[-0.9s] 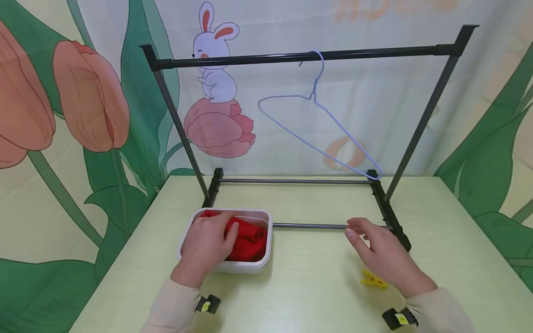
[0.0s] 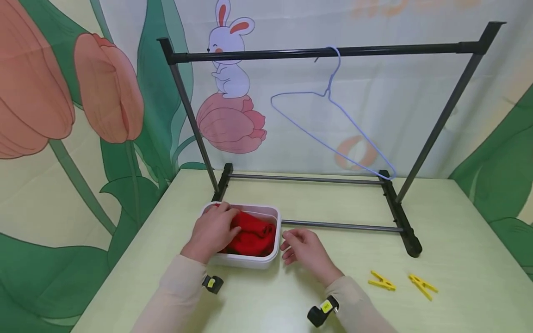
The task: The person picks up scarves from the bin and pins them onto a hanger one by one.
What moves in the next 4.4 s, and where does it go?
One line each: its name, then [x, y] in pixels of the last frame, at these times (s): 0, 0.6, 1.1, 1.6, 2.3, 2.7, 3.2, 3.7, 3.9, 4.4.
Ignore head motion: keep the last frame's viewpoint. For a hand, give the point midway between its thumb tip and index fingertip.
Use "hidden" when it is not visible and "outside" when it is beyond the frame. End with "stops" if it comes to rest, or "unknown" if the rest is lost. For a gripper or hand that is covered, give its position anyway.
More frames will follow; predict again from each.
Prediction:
red fringed scarf: [251, 234] [249, 235] [245, 229] [238, 222] [230, 204] stops
light blue wire hanger: [329, 99] [329, 99] [329, 99] [329, 99] [329, 99] [329, 99] [328, 98] [325, 101] [332, 93] [346, 83]
left hand: [242, 218] [239, 219] [230, 201] [222, 181] [213, 150] [213, 147] [216, 151] [217, 154] stops
right hand: [282, 230] [275, 229] [275, 229] [275, 229] [284, 226] [358, 192] [375, 157] [371, 160] [377, 155] [389, 156]

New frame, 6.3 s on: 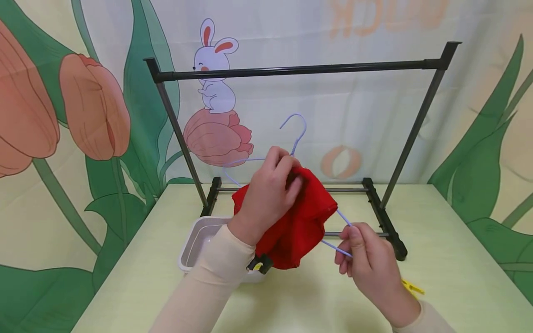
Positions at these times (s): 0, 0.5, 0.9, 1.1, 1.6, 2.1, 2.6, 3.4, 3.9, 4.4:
red fringed scarf: [298, 222] [304, 237] [278, 230] [275, 231] [269, 232] [271, 231] [284, 237] [287, 235] [278, 248] [281, 256]
light blue wire hanger: [292, 155] [292, 161] [296, 160] [296, 162] [298, 164] [295, 165] [294, 166] [297, 165] stops
white plastic bin: [217, 250] [228, 250] [228, 250] [228, 250] [228, 250] [228, 250] [228, 250] [224, 248] stops
left hand: [298, 172] [314, 194] [243, 193] [242, 211] [249, 187] [259, 175] [270, 236] [276, 219] [313, 279] [244, 198]
right hand: [337, 231] [340, 232] [346, 232] [346, 232] [349, 234] [347, 239] [347, 236] [345, 231] [347, 227] [350, 230]

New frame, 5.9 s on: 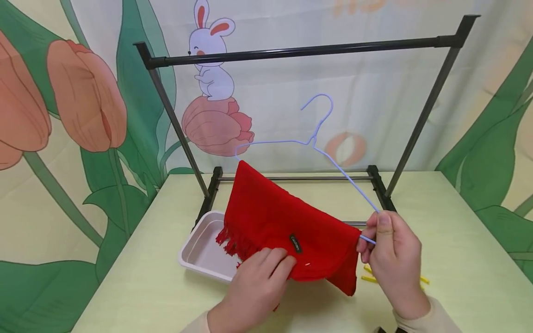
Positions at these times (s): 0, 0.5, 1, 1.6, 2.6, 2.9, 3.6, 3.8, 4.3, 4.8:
red fringed scarf: [287, 231] [289, 237] [296, 233] [317, 222] [316, 250] [310, 243] [305, 237] stops
light blue wire hanger: [312, 145] [309, 144] [314, 140] [334, 120] [321, 162] [312, 154] [302, 149] [301, 148] [305, 151] [309, 153]
yellow clothespin: [369, 275] [369, 275] [369, 275] [369, 275] [369, 275] [369, 275] [373, 272] [380, 274] [378, 253] [305, 224]
left hand: [293, 265] [316, 299] [281, 257] [232, 185] [245, 190] [240, 187] [237, 183] [237, 183] [239, 184] [241, 185]
right hand: [364, 215] [363, 211] [372, 205] [408, 184] [397, 205] [388, 238] [363, 266] [372, 272] [376, 248] [331, 211]

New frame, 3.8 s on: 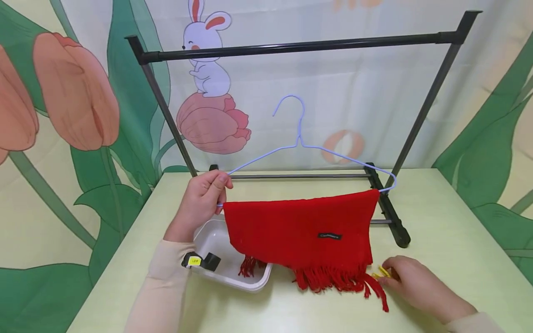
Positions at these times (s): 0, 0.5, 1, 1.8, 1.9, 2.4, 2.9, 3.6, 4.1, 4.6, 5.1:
red fringed scarf: [301, 233] [303, 235] [303, 236] [292, 240] [293, 241] [293, 242] [292, 243] [305, 237] stops
light blue wire hanger: [299, 145] [303, 147] [308, 149] [314, 151] [314, 151] [315, 150] [315, 154] [310, 153] stops
yellow clothespin: [384, 272] [387, 251] [324, 221] [242, 198] [237, 198] [230, 205] [231, 206] [234, 206] stops
yellow clothespin: [413, 275] [413, 275] [413, 275] [413, 275] [413, 275] [413, 275] [413, 275] [413, 275] [414, 269] [413, 250] [420, 232]
left hand: [234, 181] [237, 182] [238, 183] [243, 185] [243, 185] [246, 183] [246, 183] [240, 186] stops
right hand: [371, 269] [375, 245] [330, 208] [254, 190] [248, 189] [240, 194] [241, 196] [401, 246] [406, 268] [408, 245] [413, 216]

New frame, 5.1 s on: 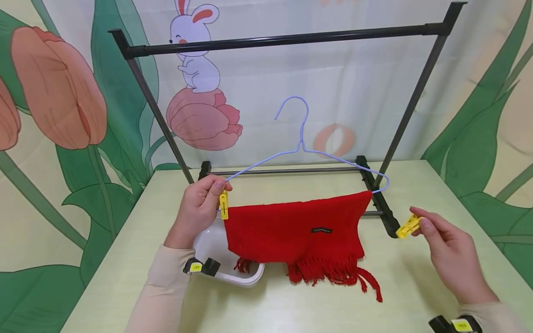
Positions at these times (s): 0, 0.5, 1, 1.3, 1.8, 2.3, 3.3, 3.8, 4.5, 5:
red fringed scarf: [297, 233] [297, 235] [298, 234] [299, 234] [299, 235] [297, 236] [296, 237] [299, 237] [306, 237] [319, 229]
light blue wire hanger: [301, 150] [303, 151] [304, 151] [306, 152] [309, 154] [308, 156] [308, 157] [311, 154] [313, 151] [328, 140]
yellow clothespin: [224, 205] [224, 206] [225, 206] [226, 205] [227, 203] [225, 205] [223, 207] [222, 203] [226, 190] [250, 166]
yellow clothespin: [408, 227] [391, 199] [381, 188] [379, 189] [378, 196] [376, 199] [369, 197] [377, 197] [385, 205] [404, 203]
left hand: [232, 184] [232, 185] [232, 185] [232, 184] [234, 182] [232, 183] [229, 186] [228, 183] [230, 172] [180, 148]
right hand: [403, 211] [390, 188] [379, 176] [375, 178] [371, 185] [369, 188] [366, 188] [378, 185] [378, 192] [399, 189]

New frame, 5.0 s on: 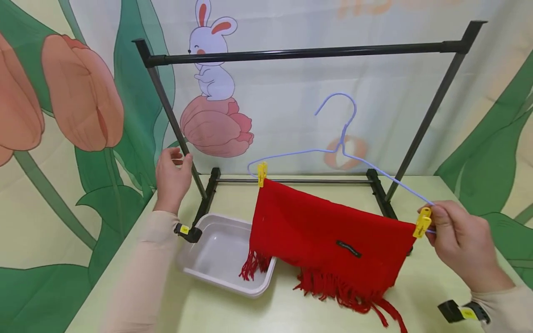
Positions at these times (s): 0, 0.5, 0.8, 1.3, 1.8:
red fringed scarf: [329, 242] [351, 243] [362, 236] [351, 199] [332, 168]
light blue wire hanger: [341, 152] [373, 153] [378, 141] [359, 103] [332, 73]
yellow clothespin: [261, 175] [290, 171] [297, 163] [289, 133] [275, 105]
yellow clothespin: [423, 223] [458, 233] [466, 219] [442, 175] [397, 140]
right hand: [414, 206] [447, 212] [459, 201] [438, 160] [398, 128]

